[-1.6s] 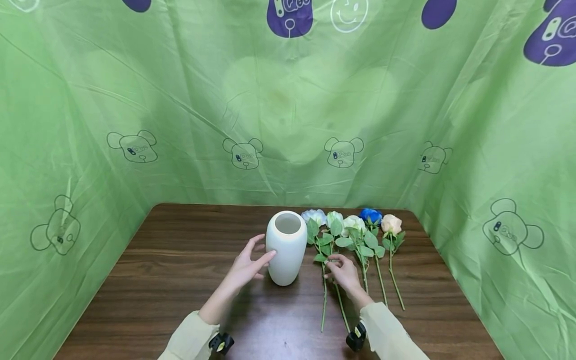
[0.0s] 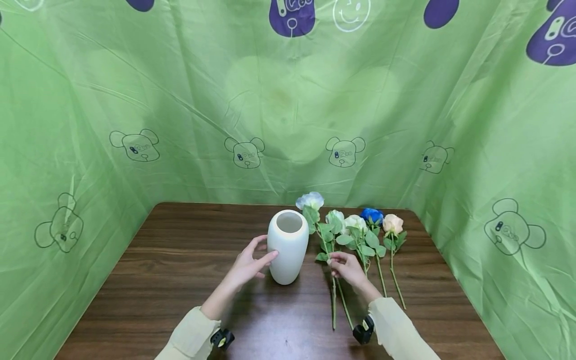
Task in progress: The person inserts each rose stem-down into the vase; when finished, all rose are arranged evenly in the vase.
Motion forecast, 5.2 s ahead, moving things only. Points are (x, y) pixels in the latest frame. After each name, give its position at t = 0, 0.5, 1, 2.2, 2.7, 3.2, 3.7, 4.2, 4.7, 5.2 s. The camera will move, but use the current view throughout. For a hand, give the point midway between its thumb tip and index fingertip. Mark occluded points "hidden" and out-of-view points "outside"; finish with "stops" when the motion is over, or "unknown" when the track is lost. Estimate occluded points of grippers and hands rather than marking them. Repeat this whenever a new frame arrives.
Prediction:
pale blue rose: (320, 236) (329, 222) (342, 201) (383, 159) (339, 154) (285, 174) (280, 183) (278, 207) stops
right hand: (328, 261) (333, 253) (339, 237) (352, 185) (321, 191) (291, 212) (290, 222) (288, 223) (307, 217) (319, 234)

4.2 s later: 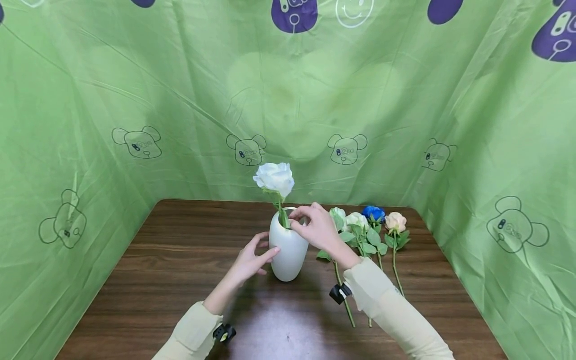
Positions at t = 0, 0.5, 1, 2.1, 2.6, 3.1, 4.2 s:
light green rose: (337, 226) (337, 226) (337, 226) (337, 226) (334, 245) (330, 245) (348, 214)
right hand: (290, 220) (309, 215) (321, 232) (337, 257) (334, 259) (332, 256) (348, 220)

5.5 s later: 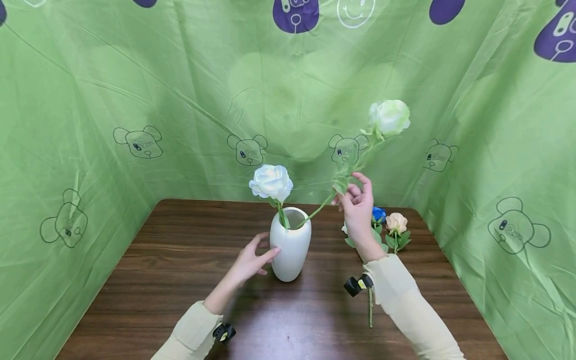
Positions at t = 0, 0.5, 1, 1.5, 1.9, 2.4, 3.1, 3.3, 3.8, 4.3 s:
light green rose: (349, 172) (316, 176) (299, 185) (295, 193) (294, 195) (295, 199) stops
right hand: (345, 180) (313, 194) (299, 209) (298, 209) (298, 209) (297, 214) (315, 208) (324, 212) (335, 230) (349, 245)

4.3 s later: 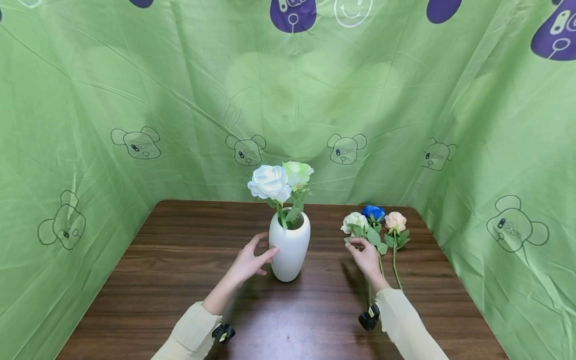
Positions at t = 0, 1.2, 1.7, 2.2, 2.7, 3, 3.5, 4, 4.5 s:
cream white rose: (357, 232) (358, 247) (353, 237) (350, 225) (349, 213) (358, 204) (378, 180) (359, 170) (313, 181)
right hand: (348, 244) (360, 257) (355, 246) (351, 234) (350, 221) (356, 210) (376, 182) (351, 181) (313, 195)

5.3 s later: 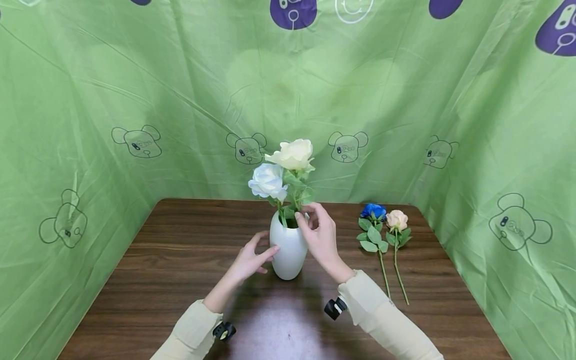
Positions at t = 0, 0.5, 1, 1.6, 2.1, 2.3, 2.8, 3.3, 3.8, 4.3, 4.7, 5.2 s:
cream white rose: (295, 192) (294, 202) (295, 204) (297, 210) stops
dark blue rose: (377, 242) (377, 242) (377, 242) (377, 242) (377, 242) (377, 242) (377, 242) (375, 240) (373, 242) (365, 240) (362, 226) (341, 207)
right hand: (297, 212) (295, 214) (298, 215) (330, 210) (348, 223) (356, 228) (370, 241) (382, 251) (381, 258) (365, 250) (360, 236) (347, 230)

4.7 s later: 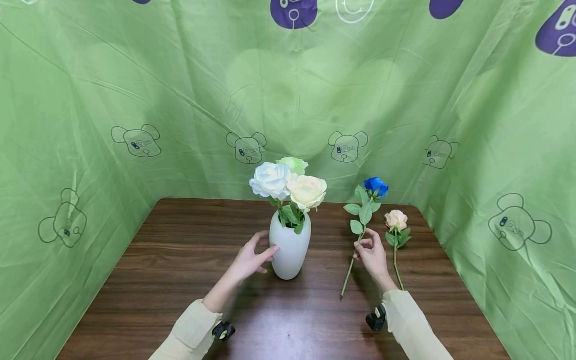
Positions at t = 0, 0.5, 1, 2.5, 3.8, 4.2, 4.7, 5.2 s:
dark blue rose: (364, 226) (345, 207) (351, 180) (328, 161) (332, 182) (321, 184) (325, 188) (321, 192)
right hand: (360, 236) (347, 230) (349, 209) (319, 193) (336, 171) (323, 175) (331, 177) (325, 180)

